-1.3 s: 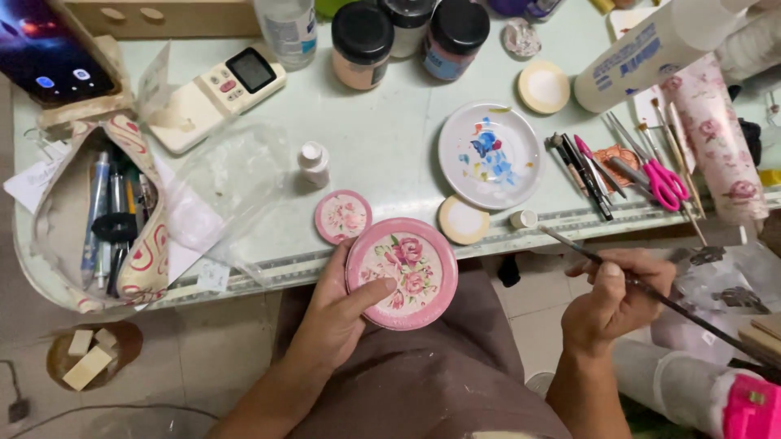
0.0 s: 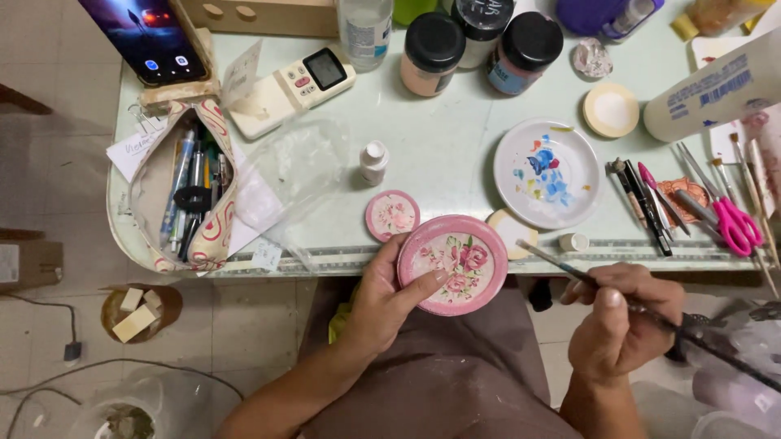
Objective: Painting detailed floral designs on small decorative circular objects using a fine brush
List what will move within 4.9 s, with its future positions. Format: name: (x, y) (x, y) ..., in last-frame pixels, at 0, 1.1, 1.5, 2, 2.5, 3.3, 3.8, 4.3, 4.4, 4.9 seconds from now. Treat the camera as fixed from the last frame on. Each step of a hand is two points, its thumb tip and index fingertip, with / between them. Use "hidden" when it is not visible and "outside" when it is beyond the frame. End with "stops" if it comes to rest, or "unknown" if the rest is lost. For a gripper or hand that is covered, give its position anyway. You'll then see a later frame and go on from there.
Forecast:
long dark-handled paintbrush: (654, 317) (594, 370) (575, 384) (565, 383) (598, 364) (588, 375) (576, 376) (529, 361) (521, 361) (527, 362)
left hand: (444, 274)/(436, 237) (441, 270)/(431, 240) (438, 272)/(427, 240) (439, 273)/(427, 237) (438, 277)/(436, 254) (445, 281)/(443, 260) (449, 284)/(446, 261) (455, 284)/(451, 268) (453, 284)/(450, 263) (455, 284)/(448, 262)
right hand: (615, 291)/(614, 288) (568, 350)/(561, 341) (545, 365)/(542, 360) (539, 369)/(533, 363) (571, 346)/(569, 340) (557, 357)/(556, 349) (543, 356)/(541, 346) (509, 341)/(513, 322) (496, 333)/(505, 333) (501, 335)/(513, 327)

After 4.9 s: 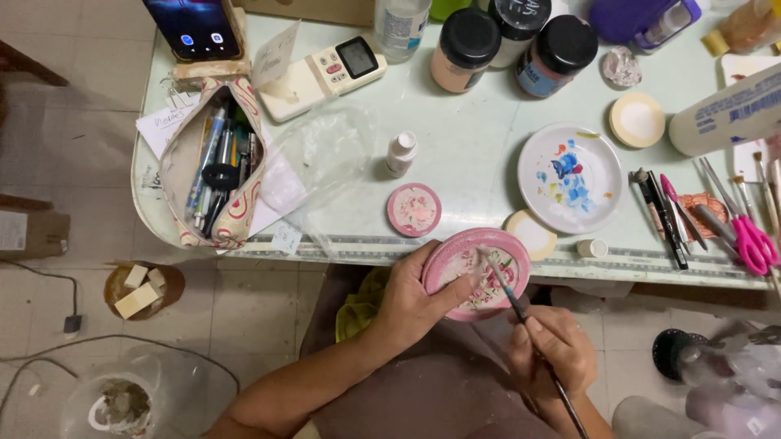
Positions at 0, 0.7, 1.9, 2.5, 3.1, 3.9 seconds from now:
large pink floral lid: (476, 274) (472, 268) (476, 278) (438, 270) (365, 274) (354, 254)
long dark-handled paintbrush: (545, 361) (565, 359) (540, 352) (751, 305) outside hidden
left hand: (477, 279)/(471, 257) (473, 283)/(449, 235) (473, 280)/(455, 249) (433, 276)/(417, 234) (357, 286)/(325, 235) (349, 280)/(315, 227)
right hand: (520, 333)/(533, 326) (551, 342)/(549, 334) (520, 325)/(524, 321) (708, 243)/(715, 237) outside (404, 237)/(428, 155)

